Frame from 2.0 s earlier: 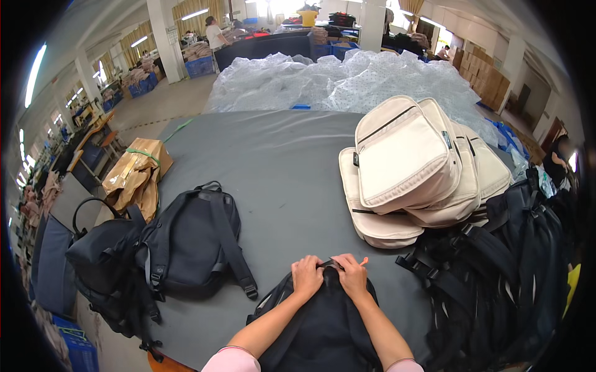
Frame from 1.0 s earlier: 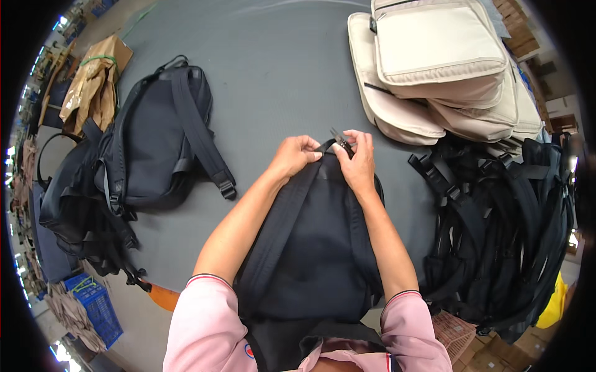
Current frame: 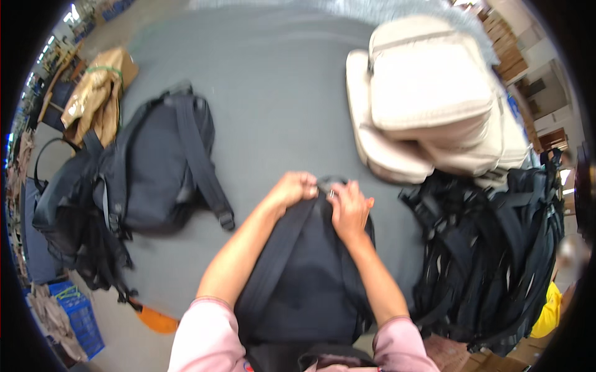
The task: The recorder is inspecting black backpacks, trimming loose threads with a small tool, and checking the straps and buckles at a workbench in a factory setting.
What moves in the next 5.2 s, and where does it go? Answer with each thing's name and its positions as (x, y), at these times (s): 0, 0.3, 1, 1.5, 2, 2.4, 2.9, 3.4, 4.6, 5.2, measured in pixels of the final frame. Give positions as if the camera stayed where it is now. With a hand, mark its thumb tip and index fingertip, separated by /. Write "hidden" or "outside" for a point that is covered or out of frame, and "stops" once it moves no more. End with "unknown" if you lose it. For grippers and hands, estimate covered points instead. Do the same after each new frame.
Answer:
thread snips with orange cord: (333, 193) (336, 193) (337, 191) (332, 204) (376, 222) (362, 241) (350, 256) (348, 252) (367, 225) (368, 227)
left hand: (314, 191)/(317, 186) (314, 193)/(317, 189) (306, 194)/(310, 182) (309, 197)/(311, 183) (309, 202)/(306, 180) (312, 225)/(309, 182) (339, 201)/(332, 188) (341, 191)/(324, 192) (316, 206)/(314, 203) (289, 219)/(277, 201)
right hand: (332, 198)/(335, 187) (332, 199)/(337, 191) (328, 187)/(328, 184) (332, 210)/(335, 199) (365, 219)/(373, 220) (348, 238)/(361, 230) (341, 252)/(354, 243) (339, 250)/(351, 239) (354, 226)/(358, 218) (355, 228)/(359, 220)

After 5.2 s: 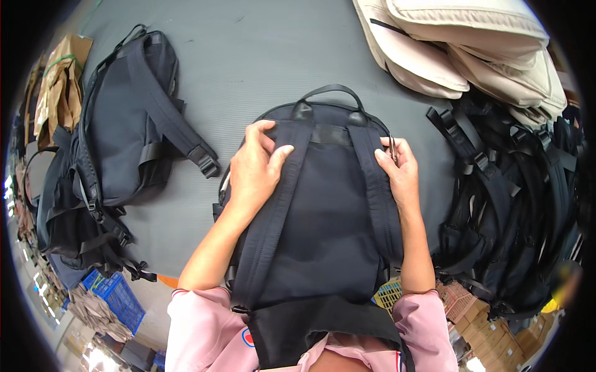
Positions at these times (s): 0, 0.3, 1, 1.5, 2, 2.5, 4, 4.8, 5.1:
black backpack: (319, 205) (311, 206) (313, 209) (313, 205) (311, 197) (308, 196) (310, 276) (309, 292) (315, 282)
thread snips with orange cord: (393, 152) (391, 156) (384, 175) (395, 211) (414, 115) (402, 134) (355, 280) (336, 327) (342, 314)
left hand: (288, 148)/(269, 126) (285, 160)/(269, 143) (283, 162)/(269, 147) (277, 200)/(266, 177) (256, 80)/(252, 80) (258, 83)/(251, 84) (295, 314)/(287, 308) (305, 313)/(299, 297) (307, 315)/(300, 297)
right hand: (376, 152)/(381, 142) (373, 158)/(378, 146) (363, 174)/(371, 151) (369, 224)/(374, 201) (392, 118)/(389, 117) (384, 127)/(386, 126) (317, 283)/(302, 267) (314, 329)/(324, 329) (331, 313)/(344, 310)

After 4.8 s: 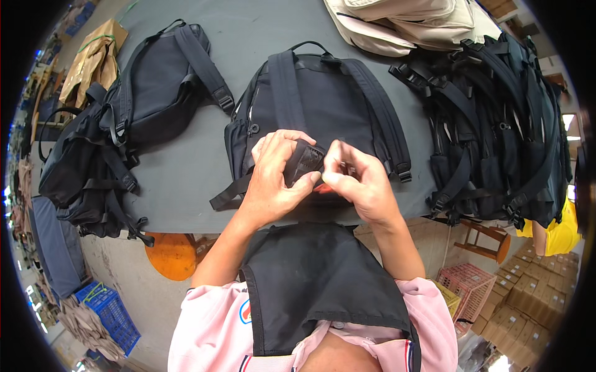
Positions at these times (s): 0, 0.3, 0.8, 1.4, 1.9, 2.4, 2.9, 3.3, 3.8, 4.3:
thread snips with orange cord: (346, 168) (350, 165) (346, 164) (357, 162) (339, 162) (354, 168) (344, 167) (348, 169) (346, 167) (350, 173)
left hand: (314, 179)/(307, 155) (316, 177)/(308, 152) (316, 178)/(307, 155) (320, 173)/(317, 150) (320, 184)/(311, 167) (322, 180)/(319, 149) unknown
right hand: (325, 176)/(335, 177) (339, 169)/(349, 154) (340, 169)/(349, 153) (337, 164)/(349, 145) (336, 158)/(342, 158) (345, 172)/(354, 155) (343, 173)/(349, 156) (343, 174)/(348, 158) (340, 173)/(347, 156) (346, 176)/(352, 161)

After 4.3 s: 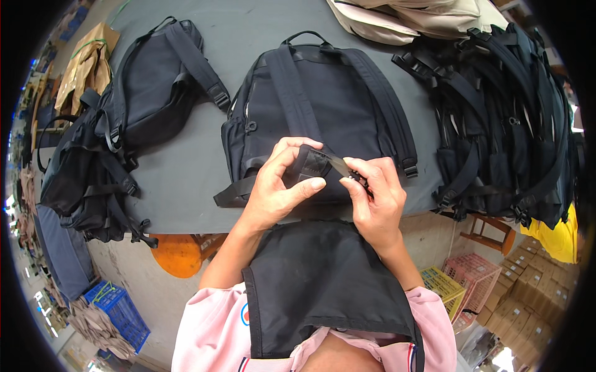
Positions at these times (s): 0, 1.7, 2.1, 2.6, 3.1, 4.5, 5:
black backpack: (317, 119) (317, 128) (315, 126) (313, 128) (313, 129) (302, 138) (301, 131)
thread snips with orange cord: (350, 173) (347, 148) (339, 169) (344, 168) (343, 169) (308, 174) (319, 184)
left hand: (323, 183)/(319, 161) (307, 190)/(305, 171) (304, 181)/(304, 160) (310, 184)/(310, 160) (310, 185)/(309, 160) (253, 206)/(268, 208) (251, 159)/(251, 162)
right hand: (346, 176)/(351, 160) (324, 146)/(312, 150) (328, 176)/(336, 155) (333, 172)/(339, 157) (335, 170)/(340, 157) (306, 177)/(311, 171) (316, 187)/(315, 180)

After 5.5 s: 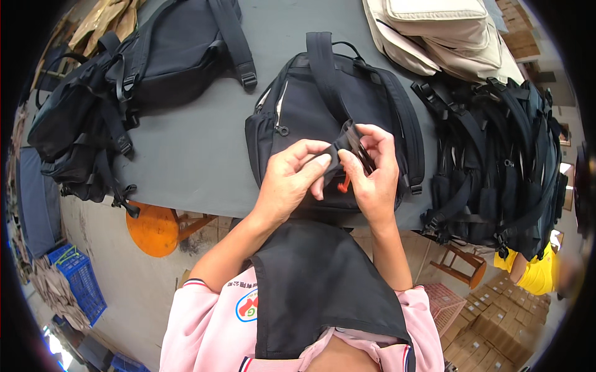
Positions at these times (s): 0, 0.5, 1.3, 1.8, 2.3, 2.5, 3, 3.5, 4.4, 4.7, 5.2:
black backpack: (333, 126) (339, 127) (343, 127) (342, 127) (342, 128) (339, 128) (327, 137) (336, 142) (368, 155) stops
thread snips with orange cord: (360, 153) (353, 167) (370, 165) (364, 179) (361, 180) (362, 179) (371, 174) (325, 220) (372, 233) (361, 236) (377, 235)
left hand: (327, 158)/(333, 150) (325, 162)/(333, 154) (335, 168)/(338, 163) (334, 166)/(333, 160) (333, 170)/(334, 164) (332, 167)/(332, 162) (327, 63)/(324, 56) (283, 188)/(278, 167) (372, 188)/(356, 193) (359, 180)/(353, 169) (343, 209)/(364, 199)
right hand: (344, 152)/(356, 134) (348, 168)/(358, 160) (359, 166)/(371, 151) (356, 180)/(366, 169) (353, 181)/(363, 171) (356, 182)/(367, 171) (356, 179)/(369, 159) (334, 216)/(325, 197) (374, 218)/(386, 216) (364, 223)/(371, 218) (369, 222)/(381, 216)

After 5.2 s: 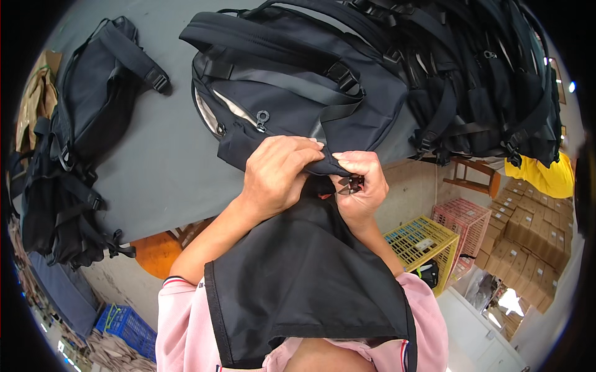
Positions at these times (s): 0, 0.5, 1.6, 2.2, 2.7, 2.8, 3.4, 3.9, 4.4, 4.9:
black backpack: (298, 95) (297, 87) (295, 81) (295, 83) (295, 84) (293, 83) (273, 94) (267, 97) (271, 94) (266, 110)
thread snips with orange cord: (350, 184) (343, 189) (376, 146) (365, 152) (377, 154) (367, 152) (380, 144) (355, 118) (364, 117) (363, 141)
left hand: (299, 169)/(312, 151) (296, 161)/(301, 151) (322, 152)/(320, 153) (321, 150)/(321, 150) (321, 151)/(321, 150) (321, 149)/(319, 149) (220, 182)/(222, 183) (336, 90)/(335, 73) (346, 88)/(347, 77) (343, 93)/(333, 99)
right hand: (337, 172)/(344, 162) (328, 172)/(333, 164) (354, 148)/(361, 144) (365, 161)/(371, 144) (373, 162)/(380, 147) (368, 161)/(373, 147) (363, 142)/(373, 130) (336, 111)/(356, 110) (340, 114)/(348, 106) (330, 149)/(337, 130)

